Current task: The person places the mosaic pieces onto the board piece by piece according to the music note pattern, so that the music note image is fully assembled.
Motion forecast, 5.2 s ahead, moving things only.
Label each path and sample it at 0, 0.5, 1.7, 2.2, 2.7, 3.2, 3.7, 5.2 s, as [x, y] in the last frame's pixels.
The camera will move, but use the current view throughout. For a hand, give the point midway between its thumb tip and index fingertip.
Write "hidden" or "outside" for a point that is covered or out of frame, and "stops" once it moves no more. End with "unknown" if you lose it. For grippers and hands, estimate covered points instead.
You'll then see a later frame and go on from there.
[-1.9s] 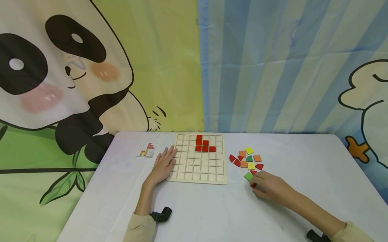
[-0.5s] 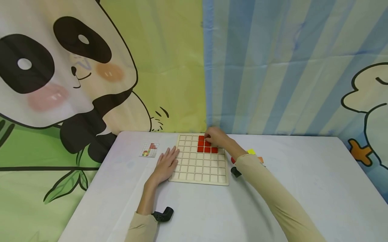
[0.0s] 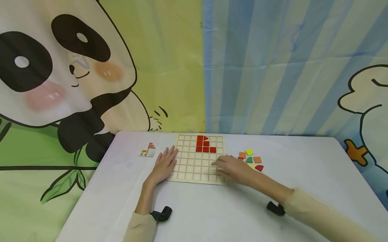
red triangle piece: [253, 174] [253, 174] [253, 174] [253, 174] [252, 174] [255, 175] [244, 160] [212, 143]
right hand: [214, 170] [247, 208] [255, 179] [254, 183] [252, 179] [250, 181] [242, 165] [207, 146]

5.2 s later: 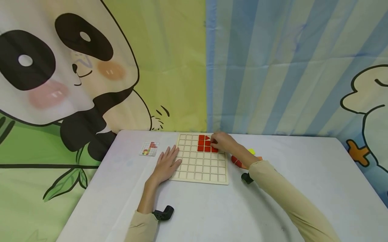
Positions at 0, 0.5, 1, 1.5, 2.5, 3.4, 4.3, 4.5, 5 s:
red triangle piece: [242, 159] [242, 159] [242, 159] [242, 159] [242, 158] [245, 162] [221, 149] stops
right hand: [209, 146] [210, 146] [210, 146] [233, 185] [241, 170] [244, 169] [218, 153] [217, 153] [223, 154]

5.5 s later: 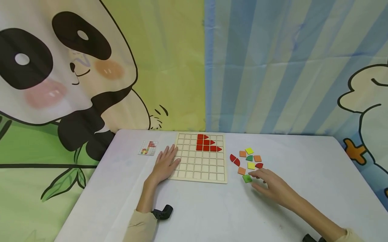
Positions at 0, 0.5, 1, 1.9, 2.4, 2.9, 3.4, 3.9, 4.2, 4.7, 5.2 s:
orange square piece: [241, 171] [241, 171] [240, 171] [204, 160] [198, 155] stops
light green square piece: [247, 179] [247, 179] [247, 179] [247, 179] [247, 179] [247, 179] [247, 179] [247, 179] [247, 180] [243, 176] [206, 163]
right hand: [249, 182] [250, 188] [241, 177] [203, 162] [198, 159] [197, 157] [217, 178] [249, 186] [249, 187] [242, 179] [205, 167]

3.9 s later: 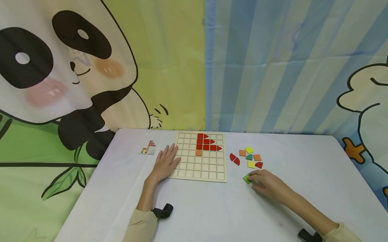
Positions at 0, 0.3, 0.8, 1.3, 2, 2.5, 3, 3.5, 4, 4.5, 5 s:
light green square piece: [247, 179] [247, 179] [243, 175] [206, 162] [198, 160] stops
orange square piece: [257, 157] [257, 157] [257, 157] [257, 157] [257, 157] [257, 157] [257, 157] [257, 158] [256, 157] [258, 157] [223, 169]
right hand: [249, 185] [249, 186] [242, 178] [205, 166] [199, 165] [196, 163] [209, 173] [253, 164] [256, 162] [256, 161] [222, 172]

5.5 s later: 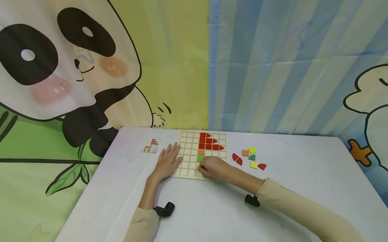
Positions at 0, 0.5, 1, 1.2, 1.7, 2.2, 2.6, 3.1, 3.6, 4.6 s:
red quarter-circle piece: [262, 166] [262, 166] [262, 166] [262, 166] [262, 166] [262, 166] [262, 166] [264, 172] [263, 176] [210, 177]
right hand: [201, 172] [198, 172] [199, 173] [199, 172] [200, 172] [238, 184] [260, 179] [261, 178] [262, 180] [208, 181]

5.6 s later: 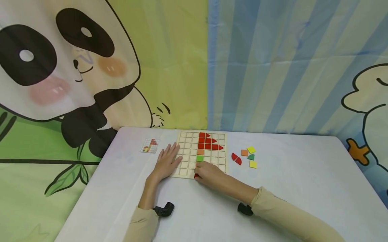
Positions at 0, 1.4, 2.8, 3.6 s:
yellow square piece: [251, 150] hidden [236, 148] [189, 174]
right hand: [194, 179] [239, 158] [235, 152] [191, 177]

